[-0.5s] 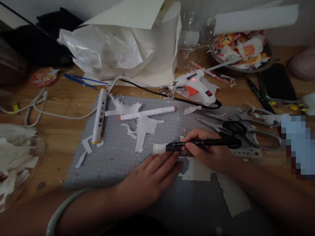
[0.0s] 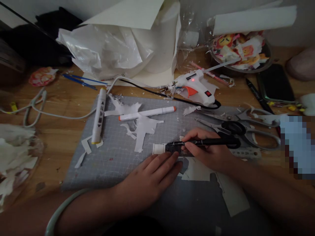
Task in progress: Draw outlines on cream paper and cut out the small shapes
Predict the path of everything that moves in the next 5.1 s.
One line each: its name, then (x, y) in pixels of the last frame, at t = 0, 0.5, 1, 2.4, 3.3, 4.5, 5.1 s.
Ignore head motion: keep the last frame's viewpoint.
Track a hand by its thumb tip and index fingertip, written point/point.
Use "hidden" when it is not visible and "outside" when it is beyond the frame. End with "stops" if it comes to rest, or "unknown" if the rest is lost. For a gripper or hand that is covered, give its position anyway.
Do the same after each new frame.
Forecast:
black pen: (204, 142) (203, 142) (206, 142) (215, 140) (223, 147) (209, 150) (204, 144)
steel ruler: (187, 152) (186, 152) (187, 152) (189, 151) (196, 157) (190, 152) (191, 172)
cream paper with drawn outlines: (192, 167) (192, 167) (192, 167) (192, 167) (193, 172) (199, 180) (199, 180)
left hand: (167, 176)/(180, 166) (167, 176)/(180, 166) (168, 177)/(180, 166) (168, 176)/(180, 166) (170, 182)/(181, 173) (172, 191)/(181, 182) (171, 190)/(181, 181)
right hand: (185, 144)/(183, 144) (185, 144)/(183, 145) (186, 142)/(186, 145) (194, 139)/(196, 146) (198, 142)/(192, 142) (199, 153)/(202, 153) (192, 145)/(197, 146)

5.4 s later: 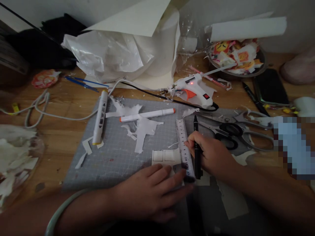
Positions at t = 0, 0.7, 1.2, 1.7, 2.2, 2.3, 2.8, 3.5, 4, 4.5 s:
black pen: (197, 147) (196, 149) (192, 150) (190, 150) stops
steel ruler: (188, 172) (184, 173) (182, 173) (182, 176) (181, 177) (181, 178) (181, 178) (181, 178) (181, 177) (181, 175)
left hand: (175, 211)/(190, 187) (176, 195)/(174, 170) (177, 195)/(176, 169) (180, 211)/(182, 169) (181, 208)/(182, 169) (181, 208)/(182, 169) (180, 211)/(181, 169) (179, 212)/(181, 168) (179, 220)/(184, 182) (178, 210)/(183, 180)
right hand: (189, 146)/(190, 149) (185, 147)/(190, 152) (185, 149)/(188, 153) (185, 150)/(185, 153) (185, 150)/(184, 154) (184, 150)/(183, 153) (179, 149)/(182, 151) stops

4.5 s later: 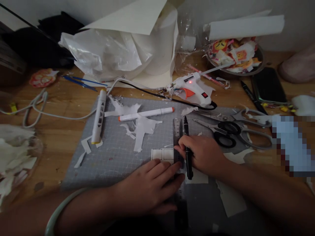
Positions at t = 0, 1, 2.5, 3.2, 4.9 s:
black pen: (188, 148) (207, 141) (206, 139) (206, 140) (197, 156)
steel ruler: (180, 173) (181, 172) (181, 172) (181, 172) (169, 168)
right hand: (178, 146)/(181, 151) (179, 150)/(183, 154) (179, 146)/(181, 150) (179, 144)/(181, 149) (180, 155)/(187, 148)

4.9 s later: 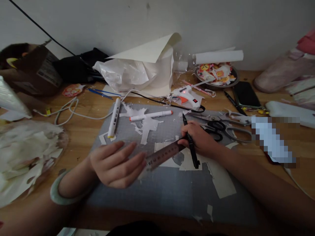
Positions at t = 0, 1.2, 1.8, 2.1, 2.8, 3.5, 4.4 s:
black pen: (190, 142) (184, 154) (188, 151) (186, 151) (185, 150) (185, 151) (191, 150)
right hand: (177, 139)/(183, 138) (176, 153)/(176, 148) (177, 148)/(177, 148) (178, 146)/(176, 148) (178, 145)/(177, 147) (179, 146)/(177, 147) (179, 141)/(176, 142)

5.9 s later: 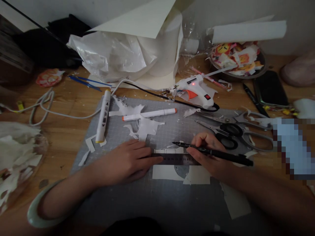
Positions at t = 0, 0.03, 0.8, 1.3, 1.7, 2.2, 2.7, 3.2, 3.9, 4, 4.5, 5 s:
black pen: (214, 153) (213, 153) (203, 149) (190, 156) (190, 157) (189, 157) (189, 156) (193, 154) (197, 151) (197, 151) (204, 148) (201, 150)
left hand: (150, 164)/(164, 161) (150, 164)/(164, 161) (149, 164)/(163, 160) (150, 164)/(165, 161) (149, 163)/(166, 160) (149, 164)/(166, 159) (148, 163)/(166, 159) (149, 163)/(165, 159) (153, 168)/(164, 160) (155, 175)/(164, 160) (157, 186)/(167, 160) (156, 184)/(166, 161)
right hand: (188, 149)/(197, 150) (187, 149)/(197, 150) (189, 150)/(184, 145) (182, 158)/(173, 155) (181, 158)/(173, 155) (181, 158)/(173, 156) (181, 158)/(174, 156) (185, 155)/(179, 155) (188, 152)/(184, 154) (188, 152)/(184, 154) (192, 148)/(189, 150) (190, 151)/(187, 153)

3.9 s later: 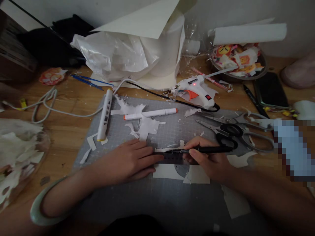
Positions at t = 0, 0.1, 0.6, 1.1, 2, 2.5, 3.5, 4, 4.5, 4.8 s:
black pen: (198, 150) (198, 150) (205, 147) (201, 150) (210, 154) (217, 153) (202, 167) (193, 164) (191, 164) (190, 163)
left hand: (154, 167)/(165, 159) (156, 174)/(164, 159) (157, 184)/(167, 159) (157, 182)/(167, 160) (157, 179)/(167, 159) (157, 178)/(167, 159) (157, 176)/(165, 162) stops
right hand: (188, 151)/(184, 153) (188, 151)/(185, 153) (193, 147)/(190, 149) (191, 150)/(188, 152) (195, 153)/(192, 156) (199, 153)/(196, 155) (184, 164)/(186, 161) (178, 162)/(176, 161) stops

